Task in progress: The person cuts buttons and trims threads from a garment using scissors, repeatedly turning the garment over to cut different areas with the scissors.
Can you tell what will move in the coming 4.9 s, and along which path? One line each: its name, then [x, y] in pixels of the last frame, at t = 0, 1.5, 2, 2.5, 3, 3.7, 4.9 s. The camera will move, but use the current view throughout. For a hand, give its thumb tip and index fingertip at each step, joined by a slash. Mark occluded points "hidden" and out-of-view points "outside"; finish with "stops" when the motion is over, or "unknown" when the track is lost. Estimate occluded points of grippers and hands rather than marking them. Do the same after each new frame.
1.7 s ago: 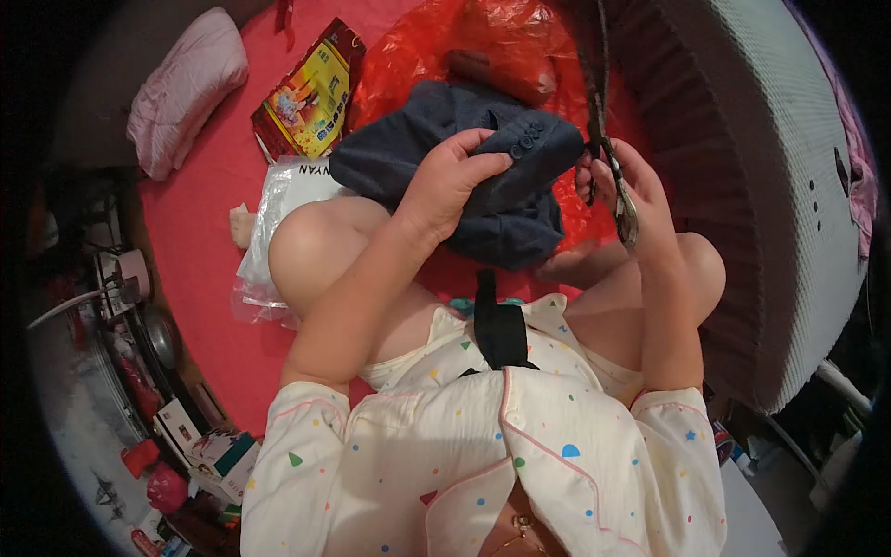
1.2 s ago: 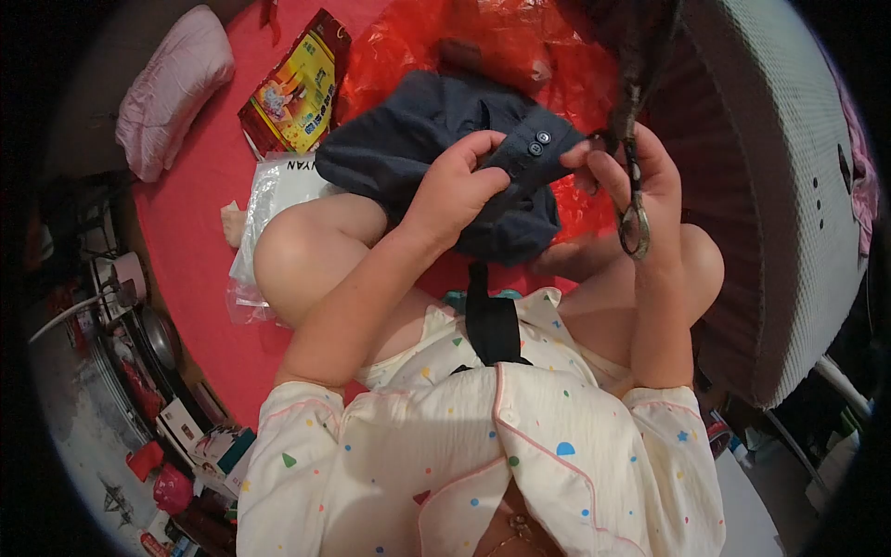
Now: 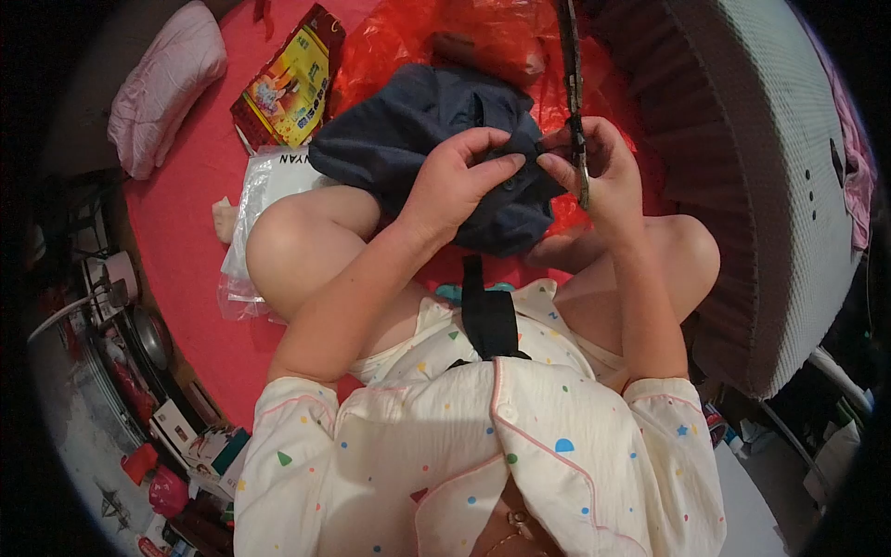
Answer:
dark navy garment: [429, 132] [405, 139] [410, 136] [416, 135] [417, 133] [418, 137] [421, 141]
large metal scissors: [575, 104] [565, 164] [560, 182] [545, 188] [542, 193] [539, 197] [540, 202]
left hand: [518, 160]/[518, 145] [508, 156]/[506, 137] [512, 150]/[510, 124] [517, 167]/[537, 150] [515, 171]/[542, 139] [516, 183]/[549, 149] [517, 191]/[549, 156]
right hand: [544, 158]/[562, 132] [571, 240]/[610, 193] [556, 248]/[568, 223] [557, 258]/[551, 242] [548, 261]/[543, 251] [540, 265]/[534, 258] [538, 270]/[525, 254]

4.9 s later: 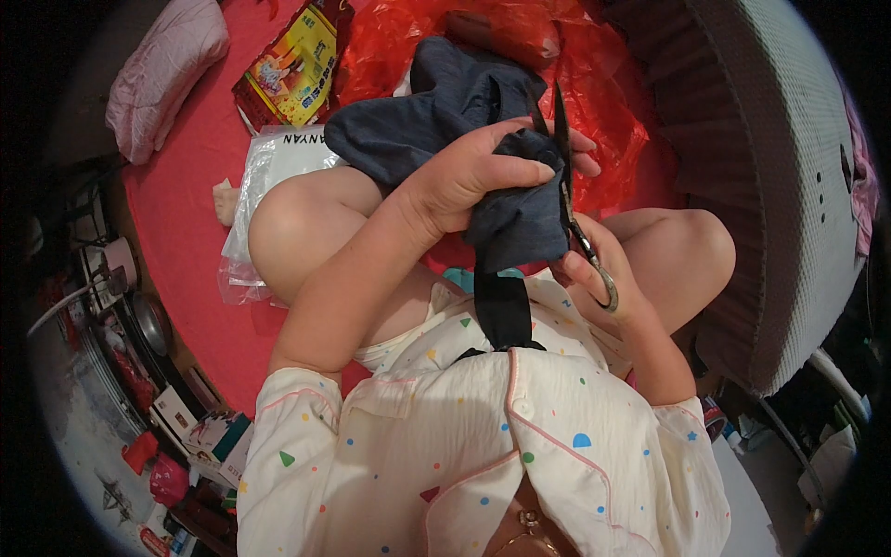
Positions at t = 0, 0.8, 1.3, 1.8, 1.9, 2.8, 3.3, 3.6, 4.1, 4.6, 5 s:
large metal scissors: [567, 188] [589, 182] [650, 134] [615, 104] [615, 103] [599, 186] [594, 189] [583, 189] [576, 192] stops
left hand: [551, 175]/[581, 141] [551, 171]/[573, 132] [540, 143]/[569, 133] [552, 163]/[567, 146] [555, 163]/[566, 145] [548, 150]/[551, 130] [559, 163]/[563, 140] [554, 153]/[568, 131] [552, 162]/[570, 144] [552, 171]/[569, 154] unknown
right hand: [565, 259]/[547, 241] [598, 255]/[572, 228] [593, 198]/[611, 177] [566, 154]/[589, 139] [570, 151]/[592, 140] [593, 261]/[624, 228] [579, 257]/[602, 234] [584, 254]/[581, 243] [579, 259]/[568, 255] stops

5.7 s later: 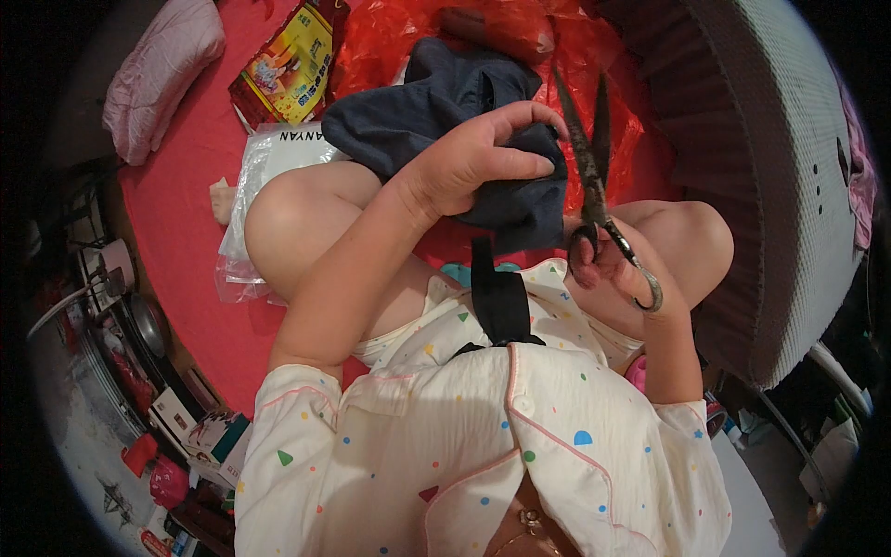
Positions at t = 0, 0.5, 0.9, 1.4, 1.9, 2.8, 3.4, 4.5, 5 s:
large metal scissors: [593, 188] [645, 141] [610, 106] [612, 101] [618, 109] [594, 166] [573, 179] [572, 185] [583, 183]
left hand: [546, 170]/[568, 132] [554, 155]/[560, 135] [544, 120]/[556, 131] [523, 106]/[544, 118] [554, 150]/[561, 130] [552, 148]/[559, 132] [550, 146]/[565, 129] [553, 158]/[565, 138] [558, 163]/[568, 133]
right hand: [619, 252]/[578, 240] [590, 196]/[613, 181] [551, 165]/[582, 146] [560, 151]/[578, 140] [587, 137]/[590, 139] [586, 239]/[620, 199] [573, 244]/[569, 232] [568, 243]/[570, 247] [598, 256]/[583, 252]

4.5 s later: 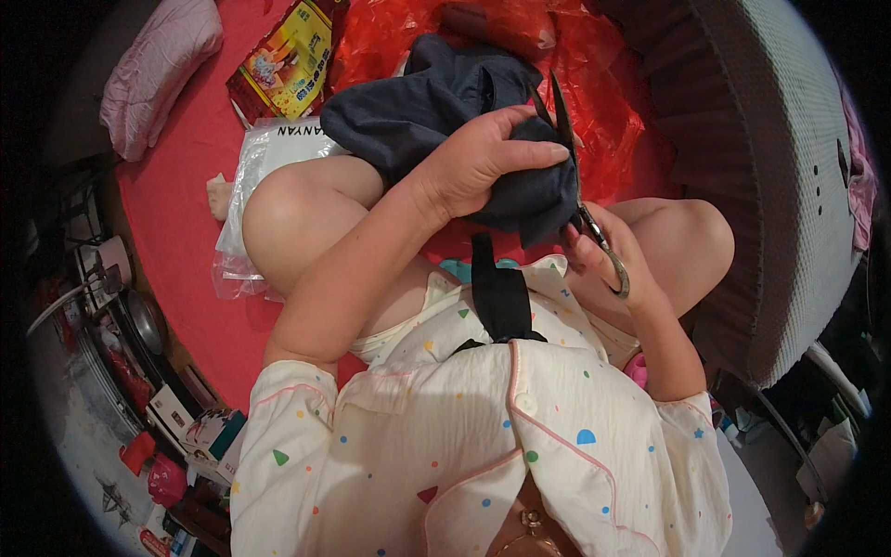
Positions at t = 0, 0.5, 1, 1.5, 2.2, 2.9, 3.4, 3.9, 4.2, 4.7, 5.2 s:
dark navy garment: [439, 114] [442, 113] [443, 113] [439, 113] [441, 116] [422, 121] stops
large metal scissors: [575, 181] [587, 179] [634, 142] [637, 110] [629, 127] [595, 167] [597, 167] [592, 166] stops
left hand: [557, 154]/[568, 134] [562, 159]/[572, 129] [563, 158]/[563, 131] [522, 108]/[545, 112] [565, 178]/[563, 155] [541, 141]/[525, 122] [544, 140]/[528, 122] [546, 152]/[537, 129] [547, 156]/[542, 132] [544, 150]/[543, 126] [545, 163]/[545, 143]
right hand: [570, 240]/[572, 243] [601, 253]/[585, 249] [589, 200]/[607, 187] [589, 154]/[600, 146] [591, 154]/[601, 152] [590, 235]/[625, 212] [593, 231]/[632, 217] [590, 230]/[626, 216] [591, 234]/[629, 218] stops

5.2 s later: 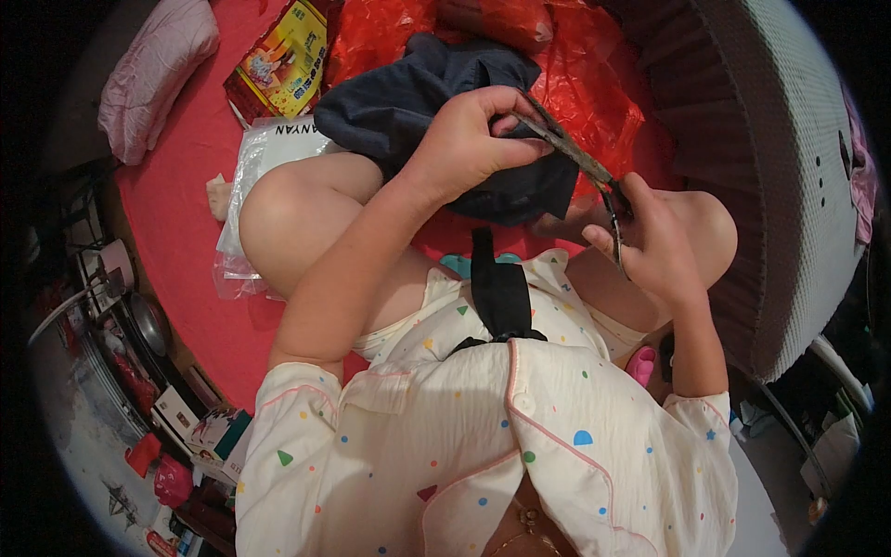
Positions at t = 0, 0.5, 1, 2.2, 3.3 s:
dark navy garment: [419, 114] [423, 112] [423, 112] [435, 112] [438, 112]
large metal scissors: [588, 163] [593, 160] [587, 164] [567, 183] [567, 181]
left hand: [541, 155]/[541, 135] [540, 148]/[535, 111] [543, 150]/[543, 116] [545, 166]/[562, 143] [548, 173]/[566, 151]
right hand: [590, 232]/[627, 212] [599, 226]/[636, 207] [589, 233]/[623, 217] [568, 248]/[567, 246] [575, 246]/[567, 252]

